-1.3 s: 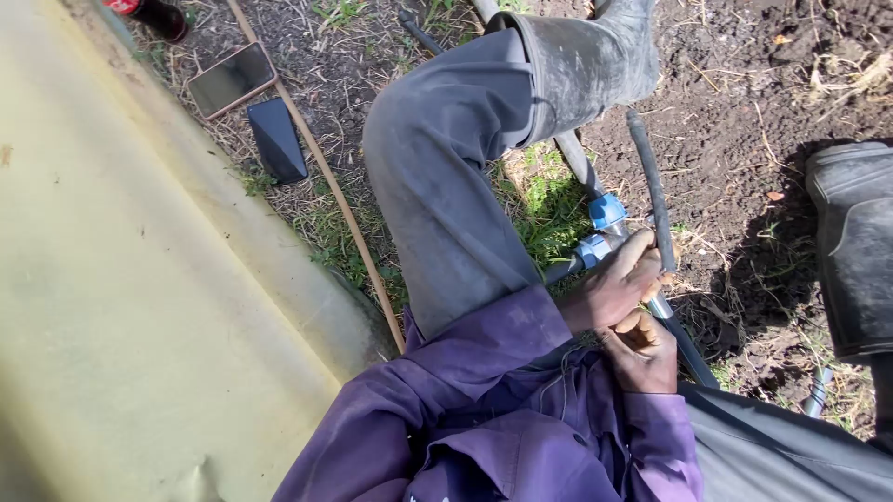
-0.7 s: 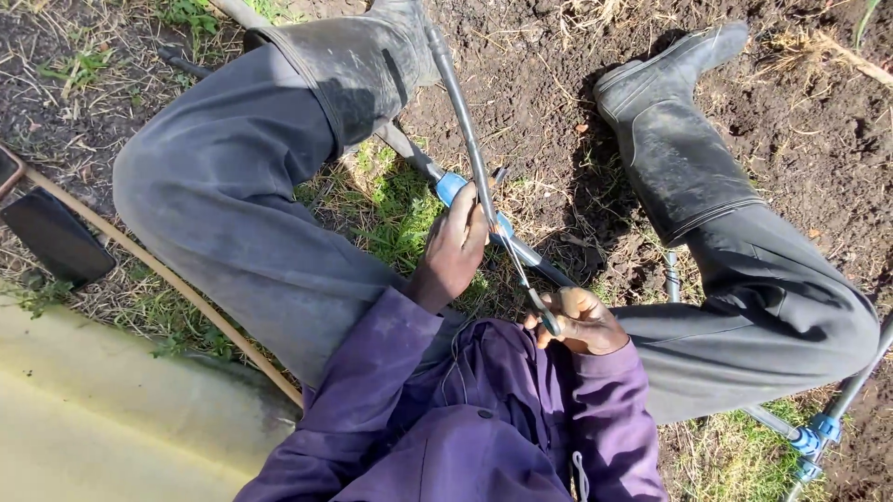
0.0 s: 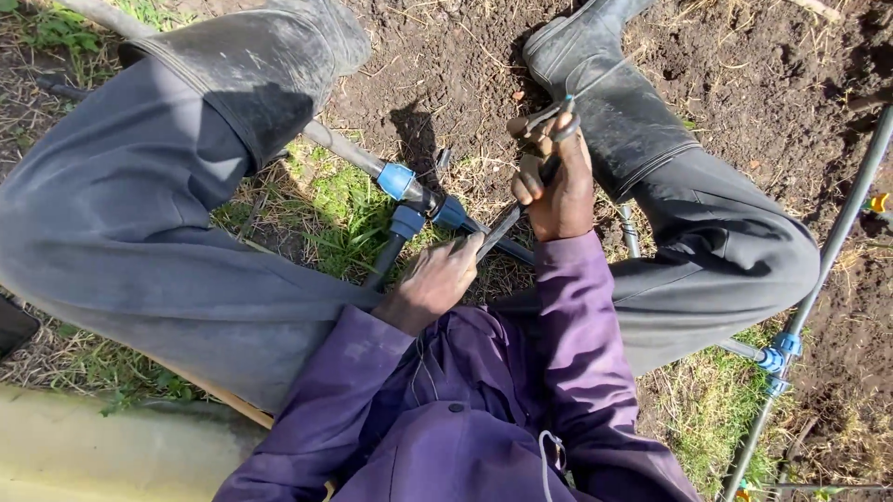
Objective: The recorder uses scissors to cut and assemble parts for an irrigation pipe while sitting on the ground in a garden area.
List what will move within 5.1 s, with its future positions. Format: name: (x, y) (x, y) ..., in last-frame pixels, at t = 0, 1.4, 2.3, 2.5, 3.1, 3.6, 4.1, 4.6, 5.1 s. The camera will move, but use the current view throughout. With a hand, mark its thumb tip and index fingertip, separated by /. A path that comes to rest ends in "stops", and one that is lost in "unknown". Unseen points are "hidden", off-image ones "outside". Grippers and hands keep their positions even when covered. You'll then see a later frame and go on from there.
metal scissors with dark handles: (562, 112) (640, 142) (499, 215) (495, 217) (509, 231) (498, 249) (485, 247) (473, 258) (478, 256)
short length of black tubing: (512, 216) (523, 246) (466, 210) (459, 213) (466, 228) (472, 238) (468, 230) (460, 245) (463, 238)
left hand: (472, 258)/(475, 235) (485, 270)/(508, 249) (412, 198)/(426, 192) (412, 200)/(426, 198) (423, 197)/(413, 202) (443, 209)/(429, 223) (437, 198)/(422, 196) (399, 193)/(405, 190) (444, 214)/(439, 188)
right hand: (576, 129)/(554, 129) (629, 149)/(644, 167) (496, 234)/(525, 232) (489, 238)/(522, 235) (512, 270)/(528, 268) (498, 282)/(530, 278) (478, 273)/(513, 285) (467, 276)/(505, 289) (466, 275)/(495, 285)

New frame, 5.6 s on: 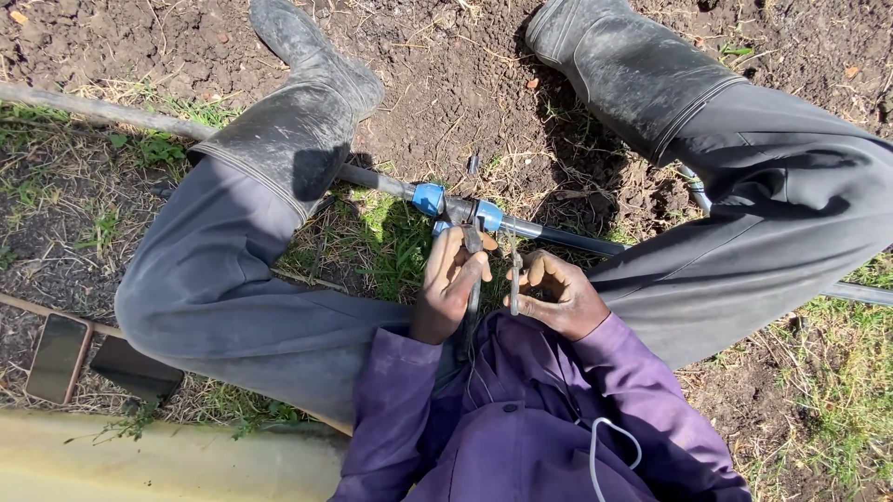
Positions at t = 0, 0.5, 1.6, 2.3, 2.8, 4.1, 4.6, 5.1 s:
metal scissors with dark handles: (515, 272) (531, 272) (556, 277) (546, 281) stops
short length of black tubing: (473, 276) (491, 283) (518, 282) stops
left hand: (480, 257)/(483, 240) (497, 286)/(503, 255) (519, 308)/(525, 279) (517, 314)/(528, 296) (517, 306)/(526, 292) (511, 298)/(523, 282) (516, 300)/(528, 291) (510, 298)/(520, 287)
right hand: (514, 301)/(541, 290) (551, 310)/(581, 286) (595, 303)/(573, 268) (580, 301)/(553, 275) (600, 293)/(585, 290) (589, 305)/(593, 294) (574, 315)/(556, 276) (589, 313)/(582, 292)

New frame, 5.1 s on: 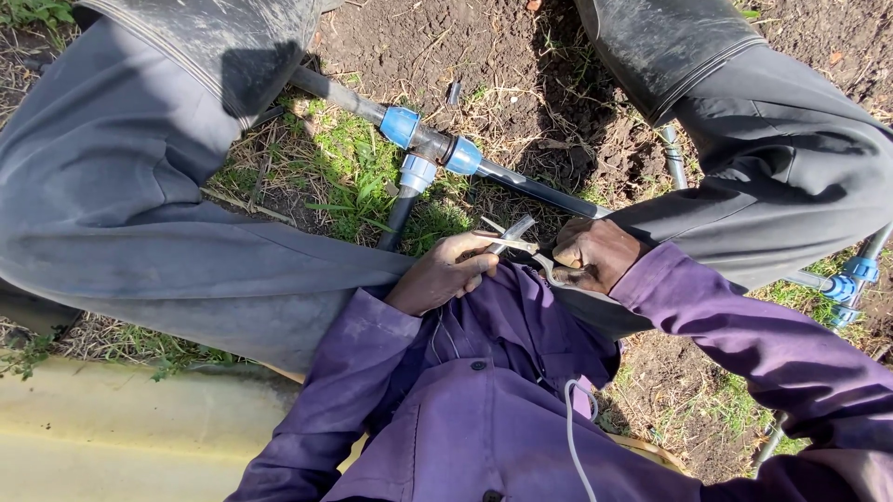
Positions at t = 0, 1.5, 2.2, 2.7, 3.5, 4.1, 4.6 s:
metal scissors with dark handles: (532, 248) (521, 243) (528, 245) (514, 238) (517, 251) (522, 256) (546, 284)
short length of black tubing: (501, 244) (501, 239) (499, 238) (491, 234) (507, 282) stops
left hand: (495, 261)/(504, 249) (488, 260)/(509, 264) (489, 255)/(503, 260) (485, 250)/(494, 256) (497, 220)/(490, 176) (478, 239)/(473, 226) (435, 233)/(427, 233)
right hand: (567, 282)/(563, 260) (534, 283)/(533, 237) (557, 279)/(573, 270) (539, 276)/(547, 255) (555, 277)/(562, 273) (557, 282)/(541, 245) (548, 325)/(586, 301)

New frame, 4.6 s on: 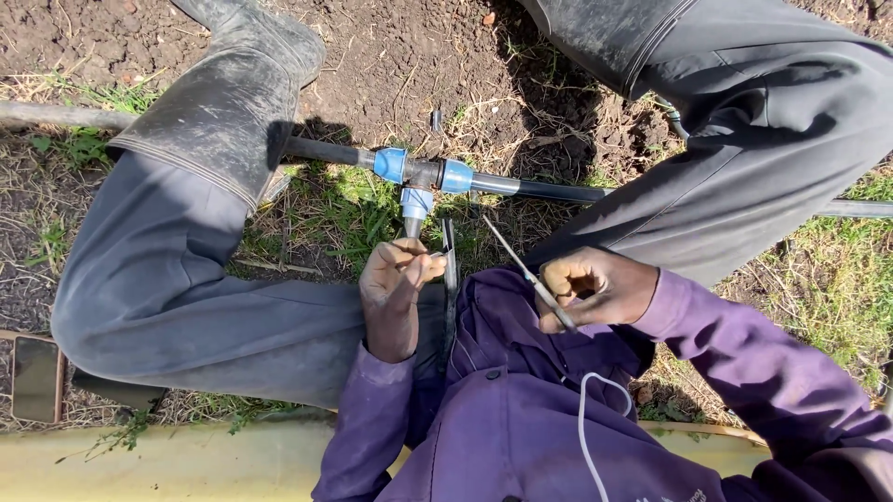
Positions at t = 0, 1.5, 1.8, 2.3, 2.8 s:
metal scissors with dark handles: (537, 286) (539, 359) (563, 382) (539, 356) (540, 360)
short length of black tubing: (451, 286) (463, 324) (463, 318) (500, 346) (501, 341)
left hand: (419, 260)/(412, 260) (447, 332)/(457, 342) (444, 322)/(480, 318) (498, 359)/(517, 372) (495, 356)/(499, 376)
right hand: (547, 326)/(580, 295) (572, 424)/(580, 370) (613, 439)/(587, 424) (591, 389)/(572, 393) (586, 399)/(610, 372)

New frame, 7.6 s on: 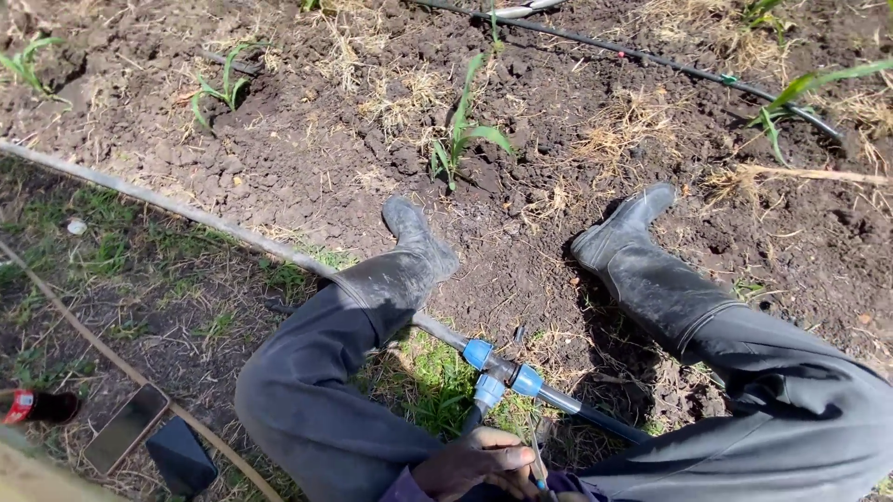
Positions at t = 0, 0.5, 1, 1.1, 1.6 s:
left hand: (523, 452)/(526, 476) (528, 447)/(530, 466) (512, 460)/(528, 475) stops

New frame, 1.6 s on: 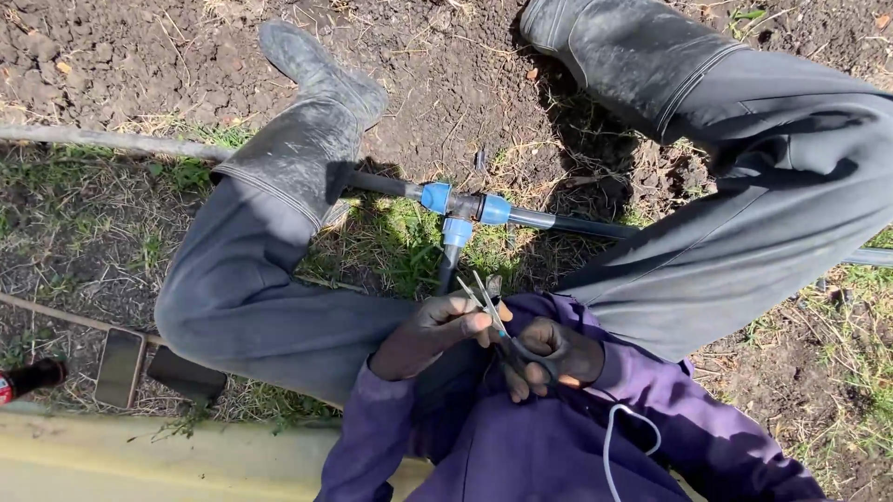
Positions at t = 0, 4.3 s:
metal scissors with dark handles: (504, 337) (496, 320)
short length of black tubing: (493, 300) (406, 273)
left hand: (478, 319)/(492, 330) (401, 277)/(413, 279)
right hand: (532, 369)/(545, 379) (498, 344)/(500, 354)

